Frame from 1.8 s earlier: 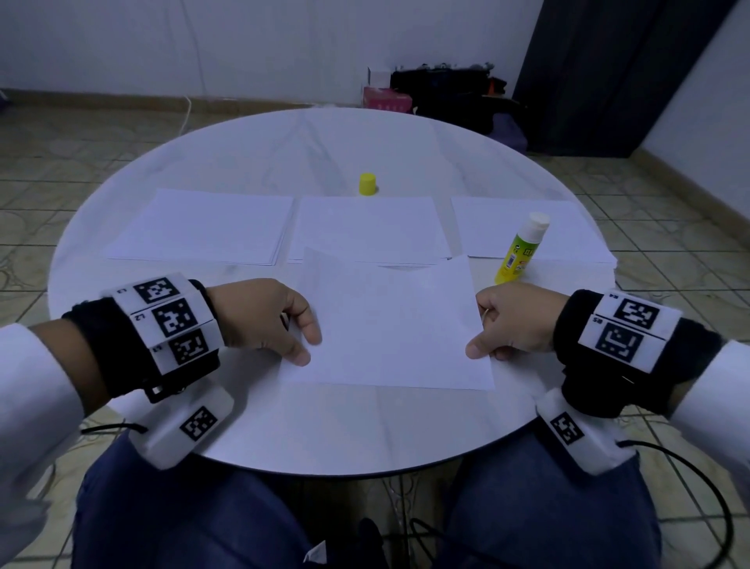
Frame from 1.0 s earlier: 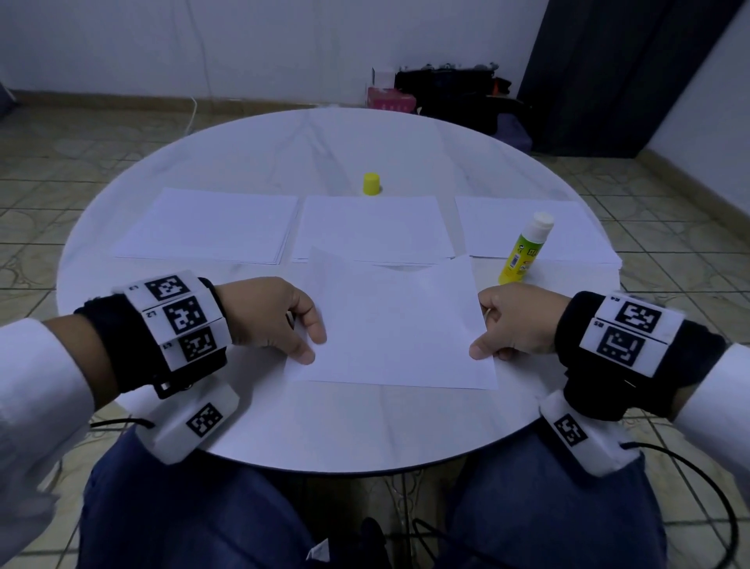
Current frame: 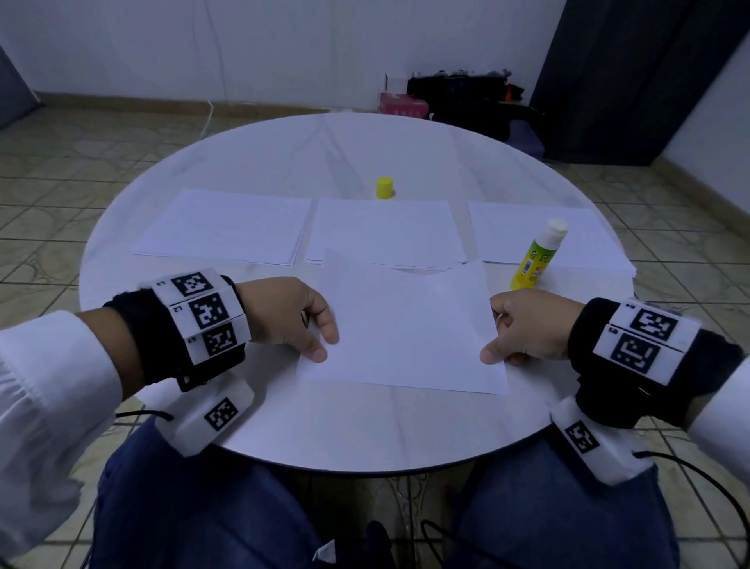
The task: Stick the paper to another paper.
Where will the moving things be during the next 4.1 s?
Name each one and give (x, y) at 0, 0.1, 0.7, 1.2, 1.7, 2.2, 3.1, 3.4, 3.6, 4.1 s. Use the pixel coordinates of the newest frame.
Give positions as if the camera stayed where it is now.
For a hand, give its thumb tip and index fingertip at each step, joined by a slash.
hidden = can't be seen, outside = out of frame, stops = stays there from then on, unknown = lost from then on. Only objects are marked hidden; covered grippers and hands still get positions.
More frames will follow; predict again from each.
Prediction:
white paper sheet: (404, 327) (405, 328) (406, 329) (382, 322) (382, 322) (382, 322) (382, 322) (382, 322) (382, 322) (404, 323)
left hand: (328, 355)/(333, 339) (328, 355)/(333, 340) (329, 353)/(339, 291) (328, 355)/(335, 291) (402, 350)/(384, 276) (389, 380)/(388, 279) (302, 387)/(323, 279) (297, 387)/(323, 271) (297, 389)/(323, 271) (340, 365)/(335, 248)
right hand: (482, 361)/(493, 337) (482, 361)/(493, 337) (476, 359)/(476, 270) (398, 386)/(389, 288) (481, 396)/(464, 290) (484, 396)/(458, 286) (313, 383)/(303, 328) (446, 390)/(407, 286) (498, 401)/(458, 287) (496, 395)/(458, 276)

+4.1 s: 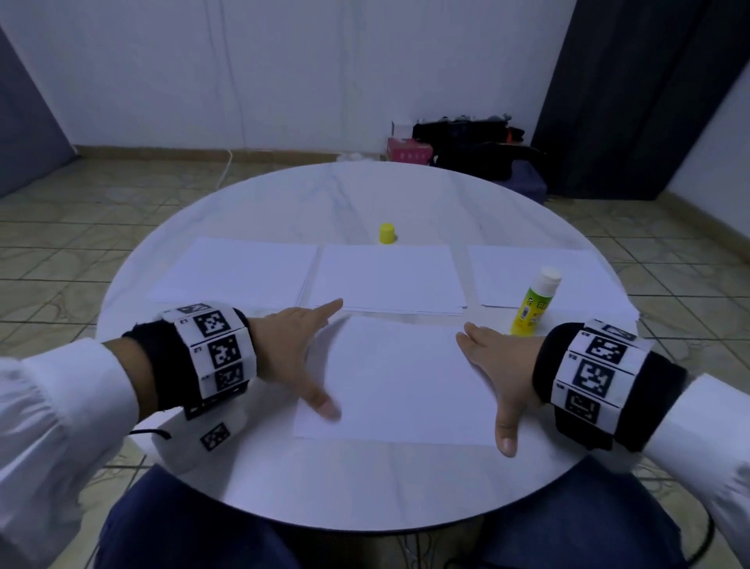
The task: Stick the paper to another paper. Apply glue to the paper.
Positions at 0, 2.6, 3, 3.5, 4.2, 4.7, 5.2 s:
yellow glue stick: (536, 303) (536, 303) (536, 303) (536, 303) (525, 273) (424, 306) (338, 290)
white paper sheet: (396, 378) hidden hidden hidden (389, 273) stops
white paper sheet: (544, 278) (544, 278) (544, 278) (505, 290) (447, 308) (394, 379) (394, 379)
left hand: (339, 414)/(337, 294) (487, 276)/(467, 238) unknown
right hand: (498, 446)/(458, 321) (586, 315)/(569, 295) unknown

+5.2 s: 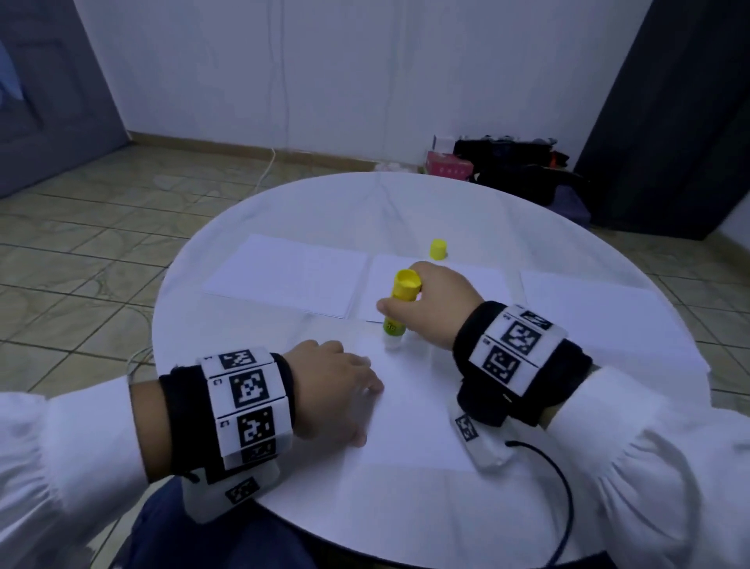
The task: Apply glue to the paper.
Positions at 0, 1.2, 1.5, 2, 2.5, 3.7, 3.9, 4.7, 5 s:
yellow glue stick: (401, 305) (488, 304) (379, 333) (379, 395) (493, 424) (560, 396) (579, 431) (584, 342) (580, 338)
left hand: (376, 428)/(388, 382) (360, 441)/(378, 335) (357, 449)/(362, 332) (365, 457)/(369, 318) (362, 459)/(391, 339) (350, 449)/(396, 358) (351, 448)/(395, 359) (340, 444)/(394, 359) (354, 450)/(396, 353)
right hand: (379, 298)/(404, 300) (467, 304)/(483, 304) (350, 326)/(388, 335) (347, 400)/(381, 399) (465, 433)/(473, 418) (530, 388)/(554, 392) (539, 426)/(561, 429) (559, 362)/(562, 353) (565, 373)/(592, 364)

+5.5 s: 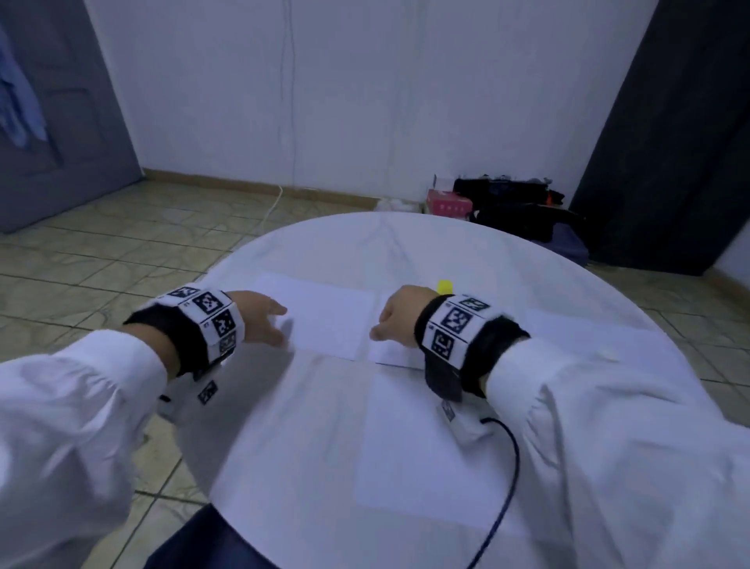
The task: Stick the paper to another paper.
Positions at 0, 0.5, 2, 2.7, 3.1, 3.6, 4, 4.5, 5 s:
white paper sheet: (314, 316) (306, 313) (468, 439) (469, 455) (468, 454) (468, 454) (468, 453) stops
left hand: (287, 339)/(285, 310) (274, 325)/(256, 333) (376, 464)/(382, 449) (376, 470)/(385, 460) (373, 473)/(384, 457) (372, 478)/(383, 460) (374, 483)/(383, 463) (367, 484)/(378, 464) (367, 485)/(378, 464)
right hand: (363, 334)/(388, 333) (324, 343)/(363, 313) (546, 488)/(587, 483) (551, 507)/(575, 501) (548, 513)/(568, 497) (548, 511)/(566, 493) (546, 511)/(562, 493) (557, 507)/(558, 483) (560, 503)/(576, 489)

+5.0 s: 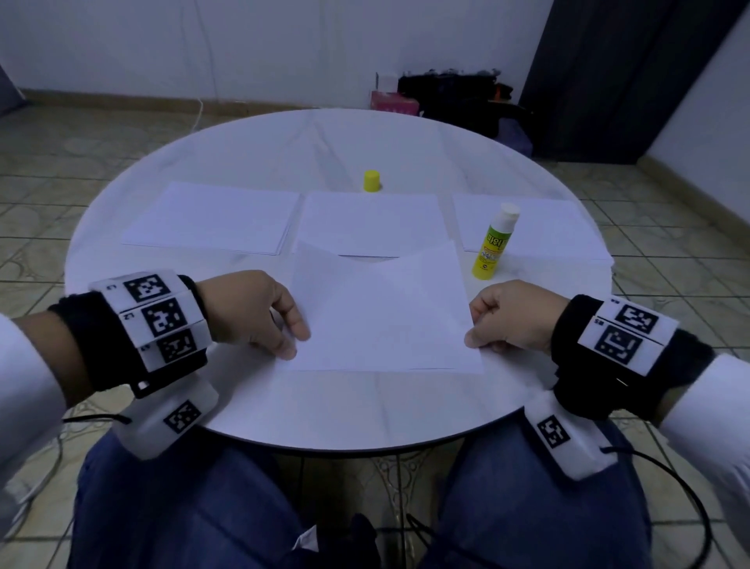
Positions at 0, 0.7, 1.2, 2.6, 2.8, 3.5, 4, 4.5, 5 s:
left hand: (293, 356)/(302, 338) (294, 355)/(303, 337) (296, 353)/(303, 334) (402, 368)/(401, 287) (462, 371)/(443, 272) (290, 375)/(302, 263) (290, 374)/(312, 278) (283, 371)/(311, 272) (283, 371)/(312, 267)
right hand: (468, 346)/(479, 330) (470, 349)/(485, 337) (469, 352)/(482, 338) (471, 374)/(437, 270) (471, 376)/(434, 271) (472, 373)/(424, 267) (294, 368)/(277, 328) (450, 369)/(415, 272) (474, 370)/(435, 271)

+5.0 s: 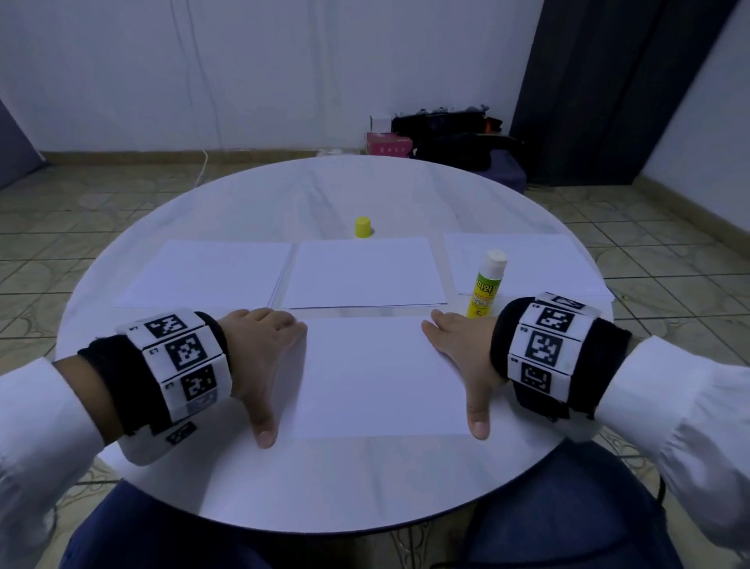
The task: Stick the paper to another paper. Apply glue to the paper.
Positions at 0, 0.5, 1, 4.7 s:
left hand: (272, 438)/(303, 320) (286, 424)/(322, 299) (279, 381)/(304, 366) (475, 248)/(472, 229)
right hand: (473, 427)/(428, 319) (473, 428)/(426, 317) (467, 431)/(427, 322) (537, 306)/(543, 289)

